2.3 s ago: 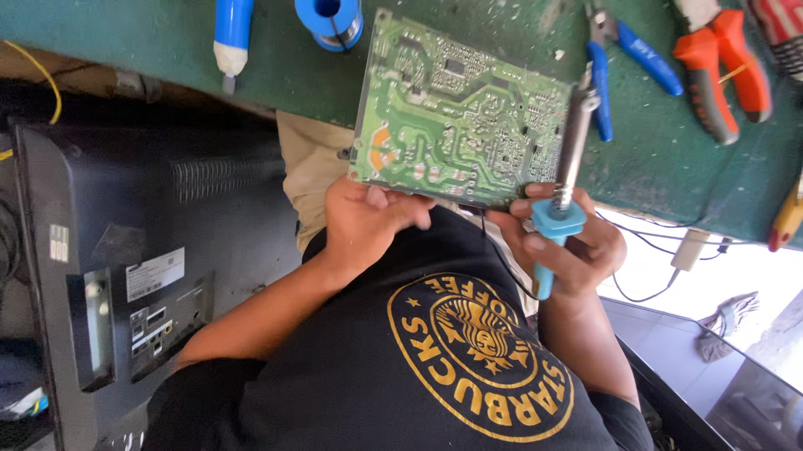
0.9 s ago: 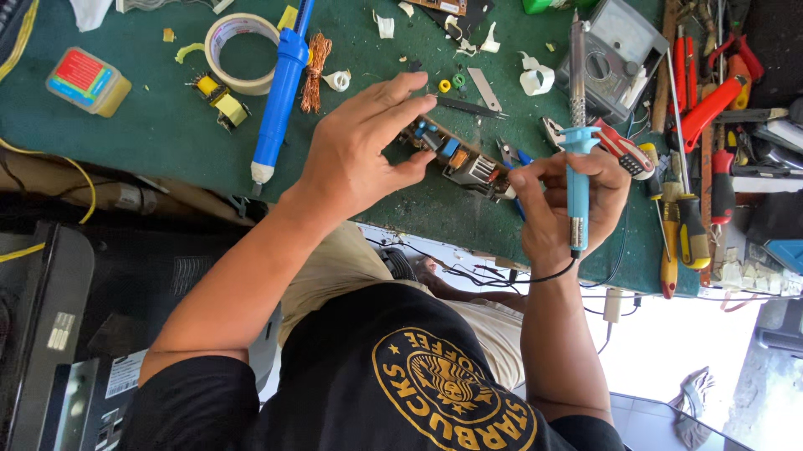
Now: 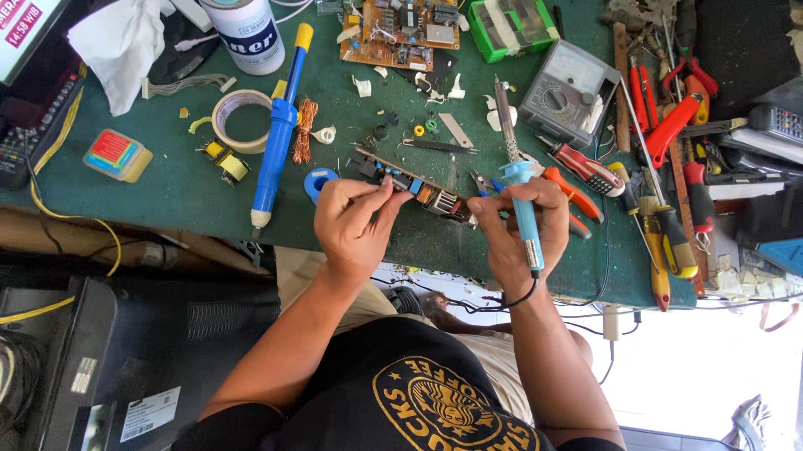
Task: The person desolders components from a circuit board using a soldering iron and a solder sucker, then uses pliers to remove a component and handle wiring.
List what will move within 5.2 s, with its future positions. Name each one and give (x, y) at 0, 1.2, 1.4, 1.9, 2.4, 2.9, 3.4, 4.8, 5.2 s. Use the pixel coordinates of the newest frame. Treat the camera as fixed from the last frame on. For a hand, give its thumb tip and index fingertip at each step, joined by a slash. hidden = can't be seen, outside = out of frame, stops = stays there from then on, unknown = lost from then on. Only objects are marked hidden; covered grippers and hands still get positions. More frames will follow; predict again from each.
green circuit board: (414, 185) (418, 192) (418, 193) (416, 215) (407, 250) (402, 286) stops
light blue soldering iron: (518, 178) (515, 188) (513, 187) (499, 252) (429, 317) (456, 306) (446, 316) stops
left hand: (405, 189)/(395, 185) (410, 196)/(374, 131) (408, 195)/(376, 133) (359, 257)/(328, 240) (373, 281)/(357, 260) (358, 286)/(365, 272) (367, 287)/(368, 272) (367, 295)/(367, 270) (372, 297)/(368, 276)
right hand: (477, 202)/(519, 193) (476, 216)/(515, 208) (475, 215)/(511, 206) (455, 275)/(485, 278) (415, 373)/(425, 349) (461, 331)/(478, 312) (453, 332)/(466, 317) (456, 338)/(466, 319) (452, 344)/(462, 323)

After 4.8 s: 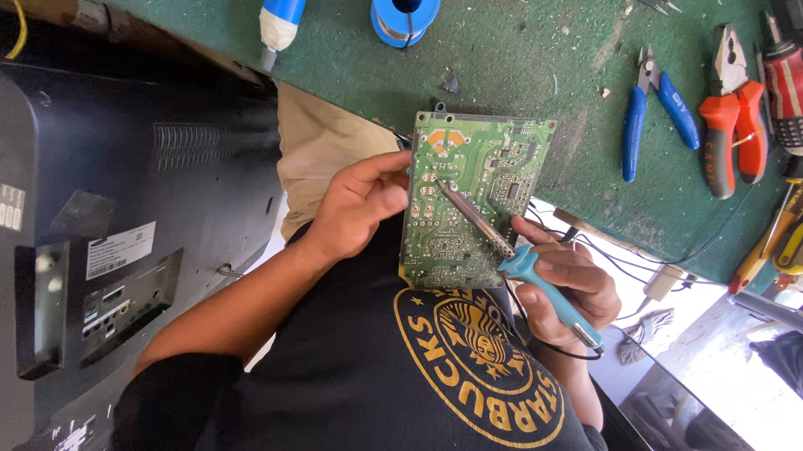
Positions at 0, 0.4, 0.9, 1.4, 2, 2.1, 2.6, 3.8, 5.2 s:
green circuit board: (472, 199) (471, 199) (471, 199) (470, 199) (471, 199) (471, 198) (470, 192) (527, 189) outside
light blue soldering iron: (518, 261) (517, 261) (516, 261) (515, 261) (519, 260) (522, 262) (553, 250) (801, 345) outside
small black coil component: hidden hidden hidden hidden hidden hidden (402, 163) (495, 100) outside
left hand: (411, 191)/(416, 155) (415, 195)/(415, 163) (411, 181)/(418, 159) (403, 173)/(415, 158) (420, 187)/(428, 160) (412, 176)/(424, 160) (387, 168)/(398, 152) (478, 93)/(490, 39) outside
right hand: (522, 290)/(542, 271) (512, 292)/(535, 274) (514, 292)/(536, 273) (514, 291)/(537, 273) (519, 292)/(541, 271) (521, 294)/(543, 272) (560, 291)/(571, 265) outside/(796, 367) outside

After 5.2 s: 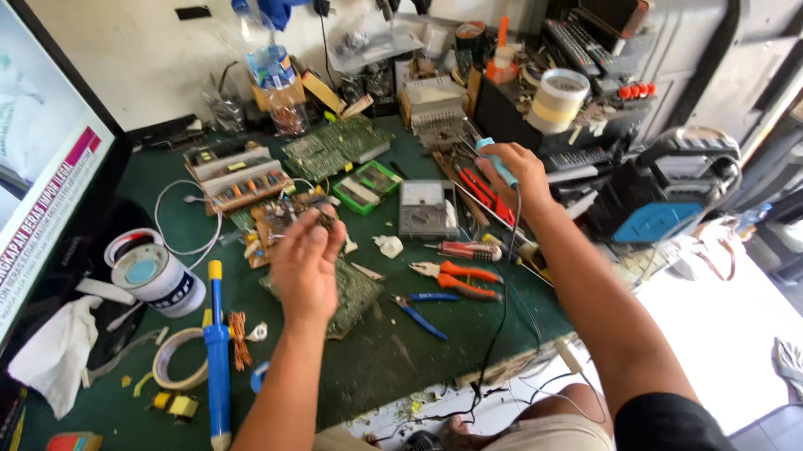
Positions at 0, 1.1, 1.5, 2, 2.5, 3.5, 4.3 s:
light blue soldering iron: (488, 150) (457, 145) hidden hidden hidden hidden hidden
small black coil component: (325, 222) (342, 233) (343, 236) (361, 367) (387, 443) outside outside
orange-handled pliers: (455, 276) (455, 276) (450, 274) (515, 305) outside outside outside
left hand: (320, 230)/(312, 212) (337, 245)/(337, 225) (344, 251)/(337, 229) (347, 376)/(367, 348) outside/(380, 425) outside/(406, 443) outside/(406, 449)
right hand: (476, 160)/(477, 149) (485, 167)/(458, 152) (463, 289)/(461, 276) (515, 340)/(513, 339) outside outside outside

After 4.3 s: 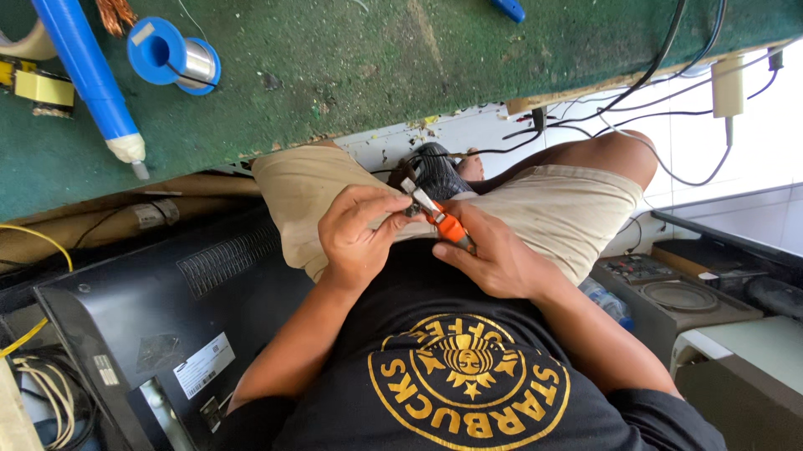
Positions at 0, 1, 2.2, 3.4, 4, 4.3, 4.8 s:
small black coil component: (413, 208) (391, 180) (385, 157) (369, 145) (374, 139) (373, 145) (366, 147)
orange-handled pliers: (447, 223) (444, 186) (412, 177) (405, 154) (406, 153) (402, 162) (396, 166)
left hand: (414, 210)/(409, 198) (389, 188)/(377, 170) (395, 165)/(381, 160) (383, 134)/(380, 147) (382, 138)/(372, 133) (388, 141)/(377, 137) (379, 146)/(370, 142)
right hand: (437, 250)/(440, 225) (429, 211)/(437, 209) (418, 200)/(429, 196) (400, 175)/(409, 169) (404, 170)/(405, 143) (399, 178)/(405, 172) (401, 184)/(407, 179)

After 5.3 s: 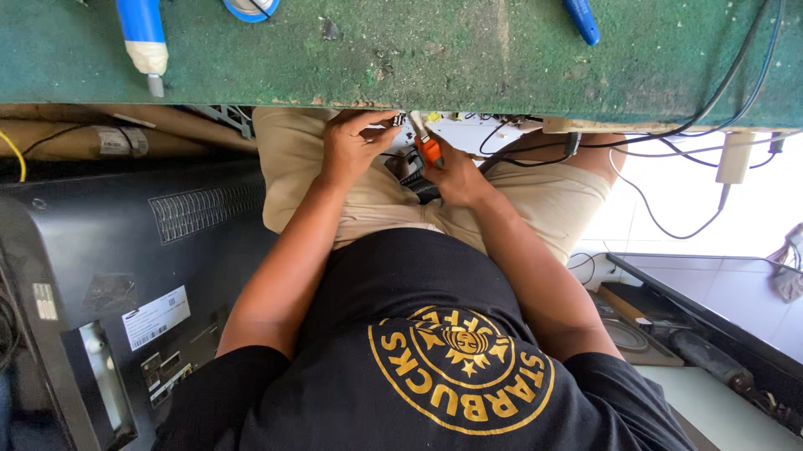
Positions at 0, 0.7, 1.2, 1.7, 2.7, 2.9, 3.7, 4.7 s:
small black coil component: (395, 120) (389, 120) (386, 122) (392, 123) (390, 124) (392, 122) (387, 128) (384, 141)
orange-handled pliers: (428, 149) (421, 149) (414, 155) (415, 150) (412, 155) (423, 146) (423, 149) (432, 151)
left hand: (399, 129)/(395, 111) (399, 126)/(387, 117) (395, 128)/(387, 117) (402, 132)/(390, 118) (402, 130)/(391, 124) (401, 128)/(392, 121) (403, 136)/(396, 127) (371, 144)/(387, 125)
right hand: (421, 169)/(425, 143) (413, 165)/(419, 139) (408, 173)/(413, 158) (414, 174)/(418, 141) (396, 170)/(403, 161) (414, 169)/(417, 161) (412, 175)/(423, 151) (420, 173)/(432, 128)

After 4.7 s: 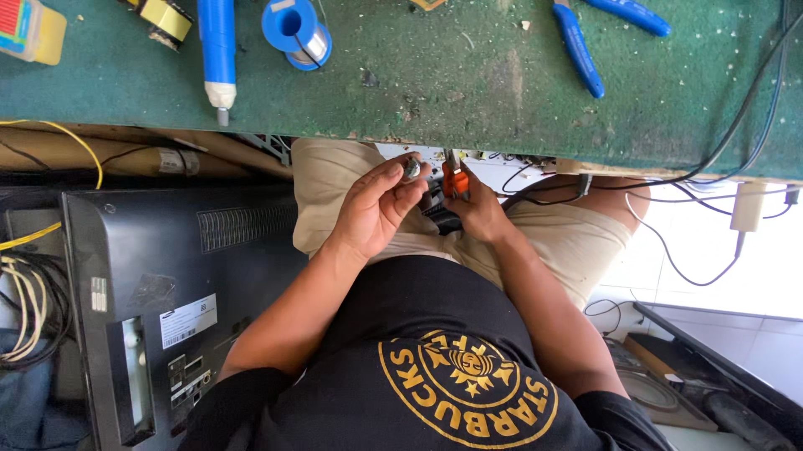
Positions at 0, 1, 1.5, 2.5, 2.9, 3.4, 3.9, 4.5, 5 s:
orange-handled pliers: (455, 183) (439, 188) (438, 191) (447, 181) stops
left hand: (400, 171)/(415, 155) (433, 166)/(429, 151) (432, 170)/(428, 158) (414, 161)/(409, 157) (417, 165)/(412, 153) (425, 167)/(427, 155) stops
right hand: (443, 202)/(457, 162) (429, 208)/(433, 191) (421, 216)/(429, 210) (435, 196)/(441, 183) (432, 202)/(444, 165) (437, 201)/(446, 164) (433, 212)/(438, 188) (428, 207)/(431, 189) (439, 204)/(443, 179)

